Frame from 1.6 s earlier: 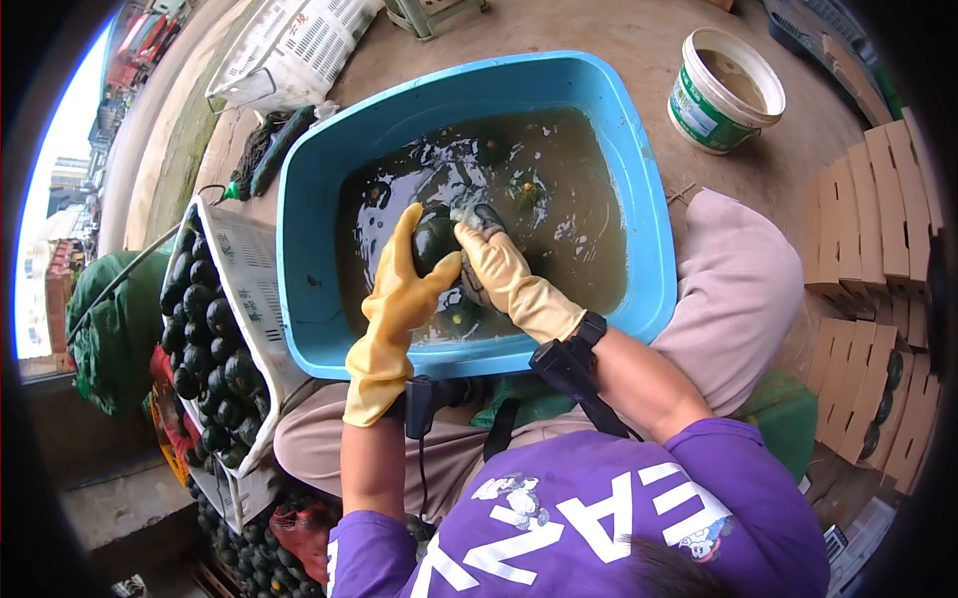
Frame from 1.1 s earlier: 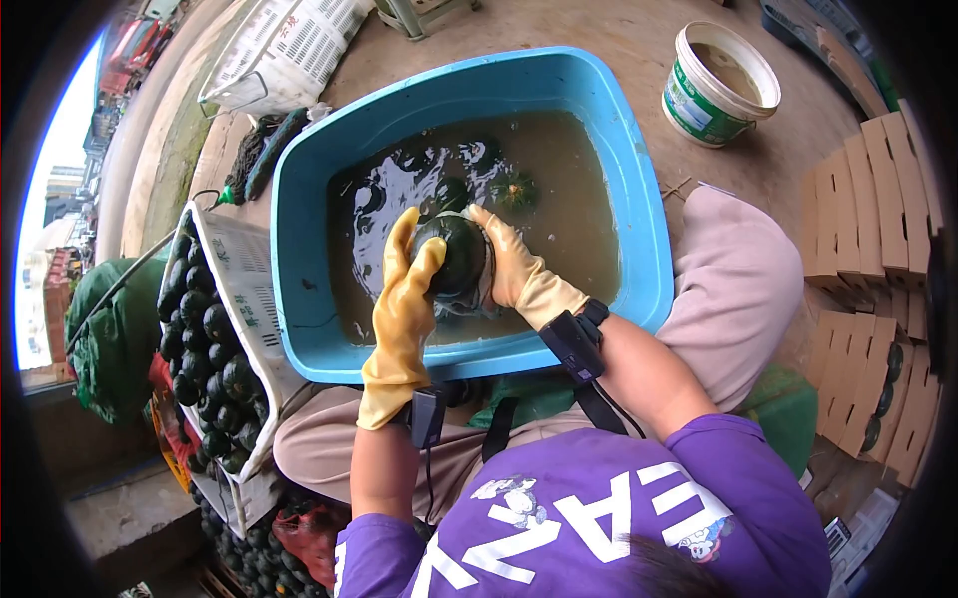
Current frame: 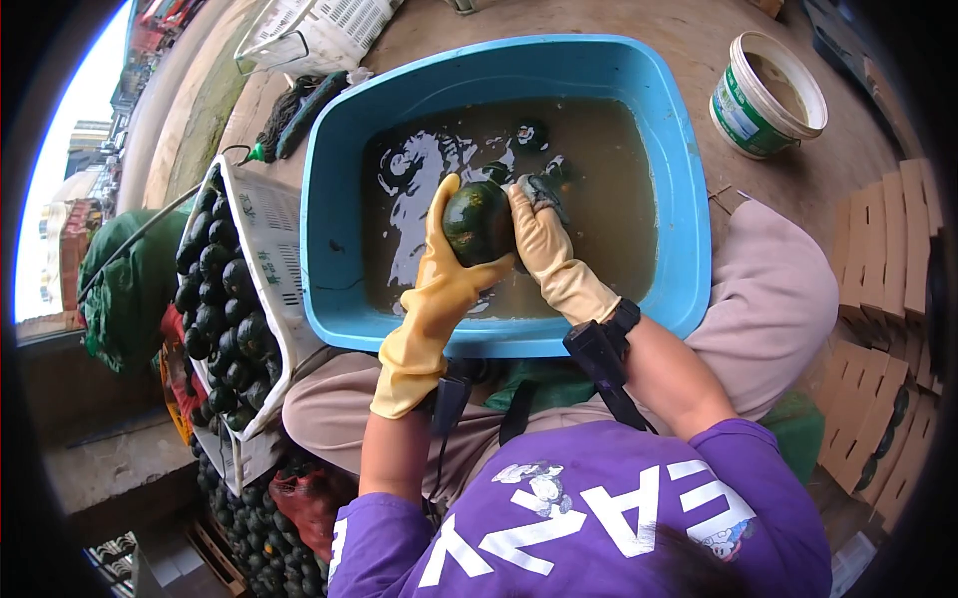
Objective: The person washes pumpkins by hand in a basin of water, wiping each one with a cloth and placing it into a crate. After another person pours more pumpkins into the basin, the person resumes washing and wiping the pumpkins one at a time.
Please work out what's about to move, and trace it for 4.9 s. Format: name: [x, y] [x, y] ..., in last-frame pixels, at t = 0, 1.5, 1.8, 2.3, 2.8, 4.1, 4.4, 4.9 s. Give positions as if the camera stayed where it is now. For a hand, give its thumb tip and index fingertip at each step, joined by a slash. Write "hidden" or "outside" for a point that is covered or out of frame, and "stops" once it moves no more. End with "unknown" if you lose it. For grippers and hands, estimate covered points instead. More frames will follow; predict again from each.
dark green pumpkin: [477, 223] [506, 271] [435, 280] [307, 301] [218, 298] hidden hidden hidden
dark green pumpkin: hidden hidden hidden [452, 298] [452, 298] [513, 232] [496, 274] [488, 265]
grey-green wiping cloth: [542, 196] [528, 218] [511, 229] [490, 279] [494, 272] [532, 280] [513, 299] [557, 197]
left hand: [511, 262]/[456, 184] [514, 295]/[488, 221] [484, 249]/[478, 231] [295, 298]/[301, 272] [250, 287]/[238, 270] [535, 237]/[510, 179] [511, 272]/[492, 182] [495, 252]/[488, 226]
right hand: [505, 190]/[501, 196] [504, 210]/[505, 231] [472, 242]/[473, 236] [485, 218]/[488, 249] [489, 216]/[486, 244] [546, 182]/[507, 196] [520, 197]/[477, 213] [506, 219]/[508, 212]

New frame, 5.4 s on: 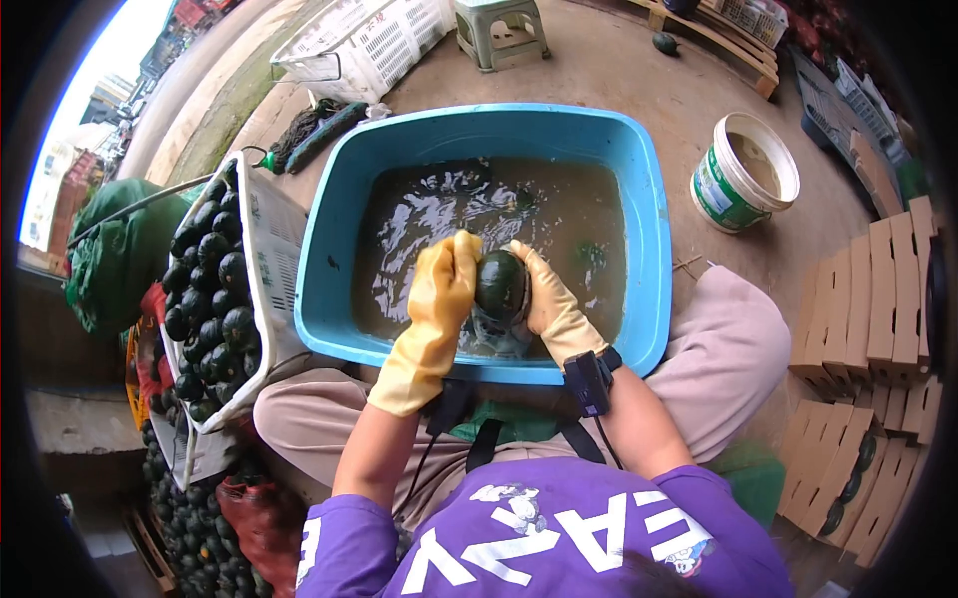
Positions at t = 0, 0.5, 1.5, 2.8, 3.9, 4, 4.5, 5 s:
dark green pumpkin: [498, 281] [486, 295] [188, 376] hidden hidden hidden hidden hidden
dark green pumpkin: hidden hidden [440, 332] [508, 249] [494, 264] [479, 272] [487, 298] [503, 274]
grey-green wiping cloth: [501, 317] [513, 264] [505, 299] [515, 294] [536, 251] [532, 253] [523, 237] [538, 252]
left hand: [479, 248]/[477, 242] [498, 302]/[496, 269] [204, 366]/[168, 365] [522, 259]/[507, 220] [518, 279]/[486, 233] [512, 293]/[485, 244] [474, 256]/[483, 251] [537, 300]/[471, 256]
right hand: [518, 242]/[498, 253] [518, 246]/[499, 254] [514, 249]/[501, 267] [537, 238]/[508, 242] [532, 232]/[505, 251] [496, 249]/[492, 253] [493, 243]/[479, 245] [522, 236]/[496, 247]

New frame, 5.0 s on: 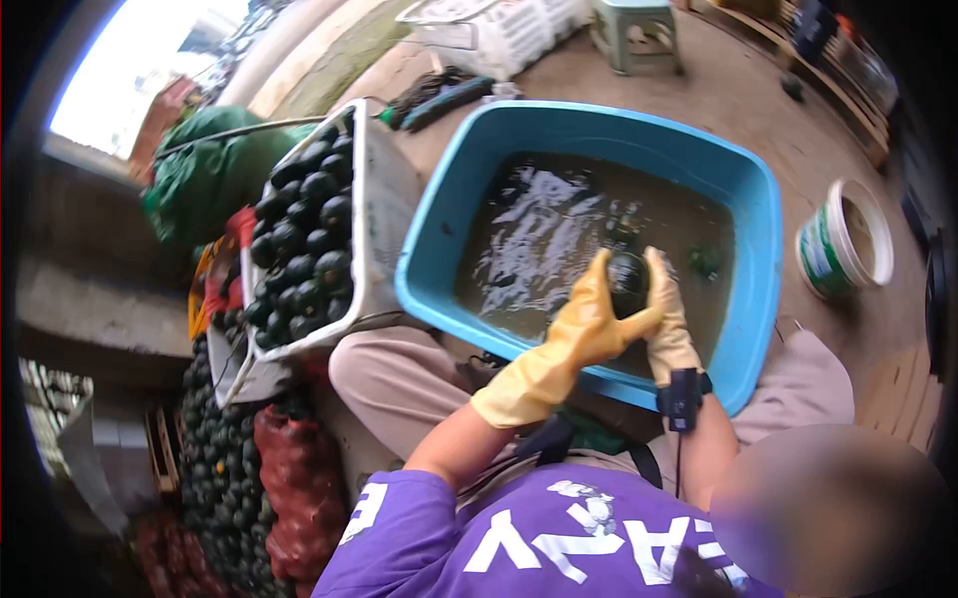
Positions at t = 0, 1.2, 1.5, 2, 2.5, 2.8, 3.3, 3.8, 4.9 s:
dark green pumpkin: hidden [536, 304] [554, 299] [584, 290] [616, 278] [618, 266] [626, 273] [607, 288] [568, 311]
grey-green wiping cloth: [662, 269] [609, 303] [608, 299] [617, 285] [640, 267] [625, 302] [680, 277] [633, 296] [597, 343]
left hand: [656, 317]/[600, 256] [326, 167]/[328, 157] [578, 322]/[578, 307] [589, 285]/[588, 268] [629, 292]/[615, 247] [627, 291]/[611, 221] [646, 304]/[622, 261] [614, 300]/[611, 249] [529, 313]/[560, 292]
right hand: [650, 249]/[623, 253] [614, 264]/[607, 281] [627, 256]/[610, 271] [614, 261]/[607, 262] [625, 263]/[612, 262] [636, 253]/[614, 249] [670, 242]/[646, 242] [635, 252]/[604, 256] [591, 324]/[588, 294]

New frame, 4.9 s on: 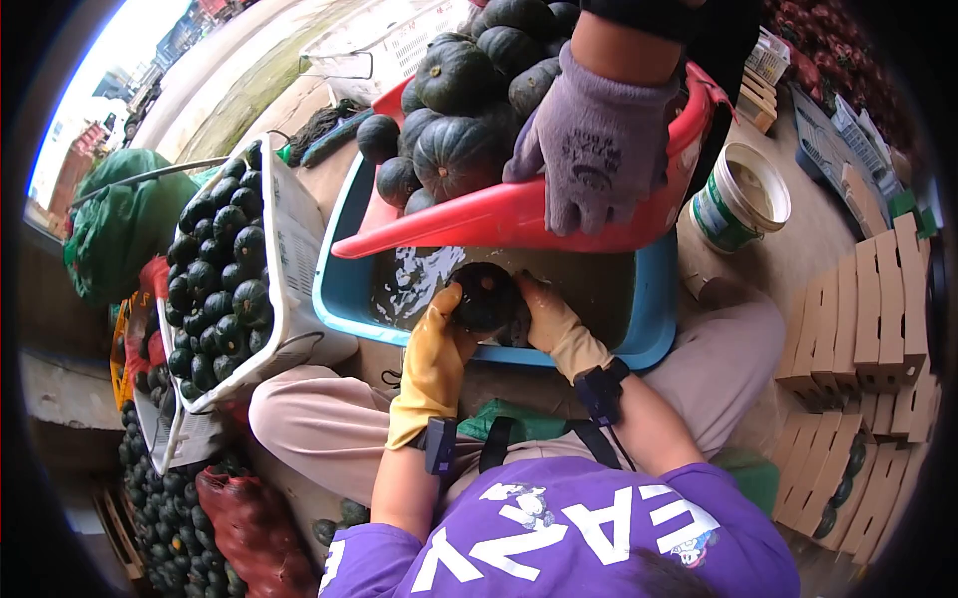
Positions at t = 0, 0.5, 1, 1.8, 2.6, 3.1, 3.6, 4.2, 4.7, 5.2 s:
dark green pumpkin: [484, 298] [447, 318] [211, 310] [225, 339] [225, 339] [225, 339] [225, 339] hidden hidden hidden
grey-green wiping cloth: [516, 321] hidden hidden [502, 333] [496, 328] [496, 327] [502, 322] [464, 265] [485, 258] hidden
left hand: [449, 293]/[473, 275] [451, 327]/[432, 298] [220, 323]/[187, 298] [357, 248]/[354, 225] [331, 253]/[326, 242] [385, 271]/[384, 251] [398, 272]/[390, 268] [471, 327]/[445, 245] [464, 284]/[469, 268] [592, 326]/[601, 315]
right hand: [507, 305]/[499, 279] [487, 322]/[482, 288] [488, 351]/[482, 335] [486, 344]/[489, 329] [495, 334]/[492, 318] [497, 329]/[495, 315] [502, 321]/[498, 306] [441, 295]/[435, 276] [492, 300]/[496, 268] [693, 488]/[695, 469]

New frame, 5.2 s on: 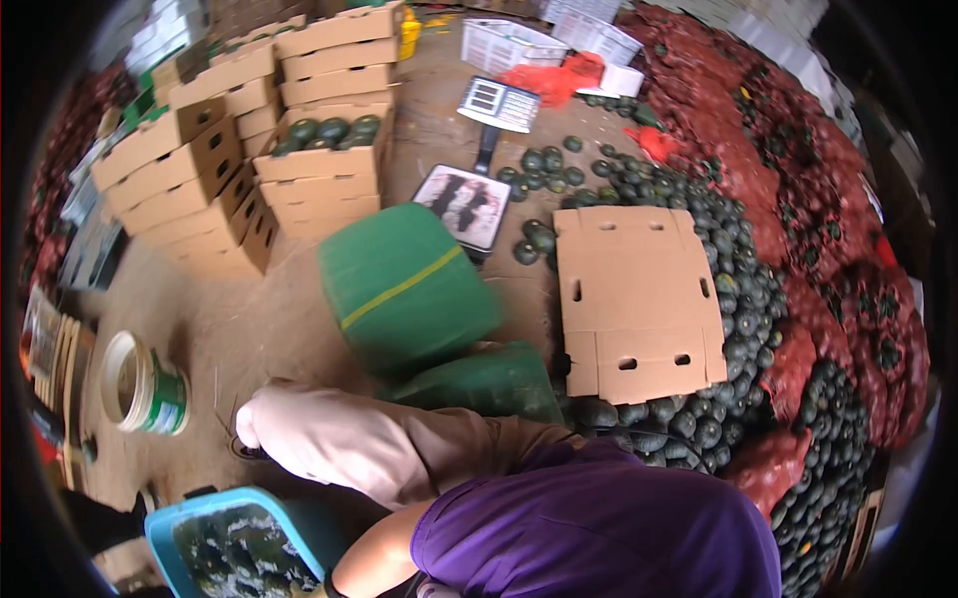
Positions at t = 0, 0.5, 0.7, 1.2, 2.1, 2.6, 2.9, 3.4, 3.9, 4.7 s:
grey-green wiping cloth: hidden hidden hidden hidden hidden hidden outside outside outside [240, 530]
flat cardboard sheet: [638, 303] [638, 303] [638, 303] [627, 272] [722, 302] [725, 281] hidden hidden hidden hidden
left hand: [281, 571]/[271, 562] [290, 495]/[280, 483] [286, 486]/[276, 475] [286, 471]/[278, 465] [313, 501]/[302, 493] [367, 559]/[353, 544] outside outside outside outside
right hand: [309, 472]/[300, 465] [413, 230]/[412, 228] [512, 258]/[513, 259] [554, 298]/[557, 295] [692, 362]/[688, 355] [605, 271]/[608, 269] [439, 201]/[431, 200] outside [269, 584]/[270, 591] [221, 517]/[178, 483]

